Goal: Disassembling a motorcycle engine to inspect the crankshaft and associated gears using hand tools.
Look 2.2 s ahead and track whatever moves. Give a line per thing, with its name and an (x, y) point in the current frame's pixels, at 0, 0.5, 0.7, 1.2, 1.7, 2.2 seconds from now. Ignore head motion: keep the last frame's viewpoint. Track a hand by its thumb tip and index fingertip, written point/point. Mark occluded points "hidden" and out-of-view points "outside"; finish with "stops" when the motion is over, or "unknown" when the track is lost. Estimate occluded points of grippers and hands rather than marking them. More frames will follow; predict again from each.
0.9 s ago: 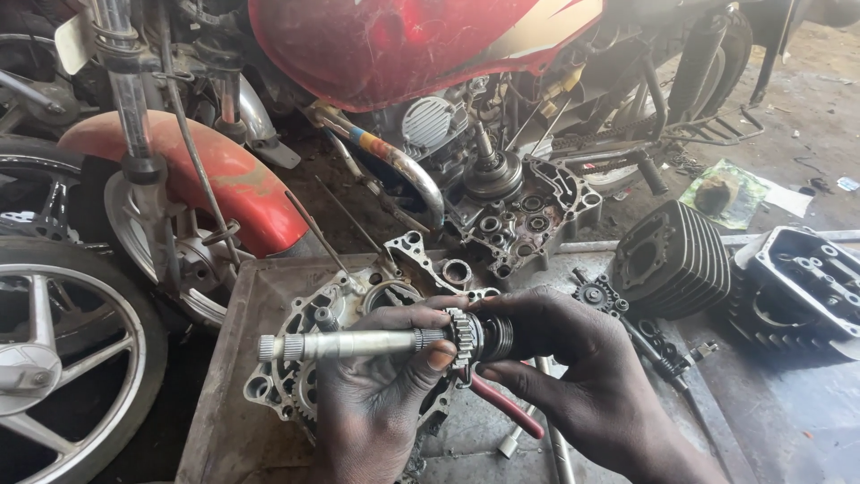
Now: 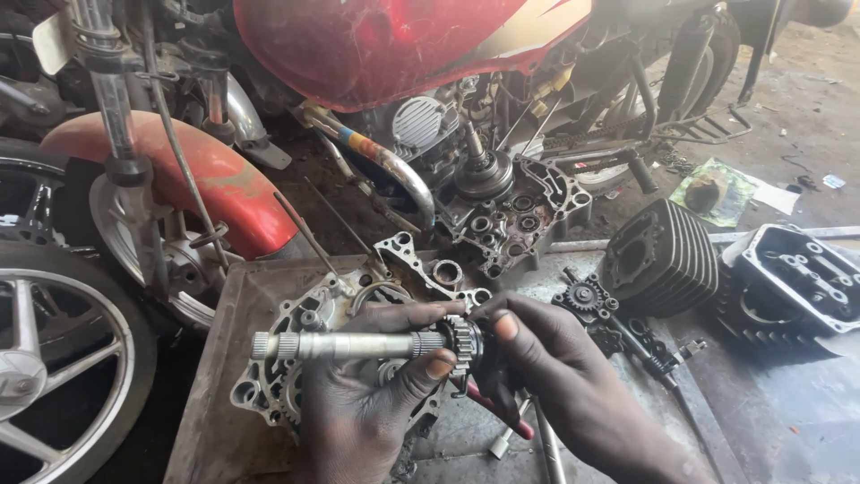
left hand: (450, 358)/(436, 319) (431, 338)/(424, 317) (420, 337)/(422, 304) (424, 341)/(444, 328) (429, 345)/(444, 333) (428, 343)/(448, 340)
right hand: (492, 319)/(478, 363) (465, 367)/(469, 313) (448, 398)/(455, 299) (440, 417)/(449, 317) (441, 413)/(447, 330) (436, 410)/(448, 334)

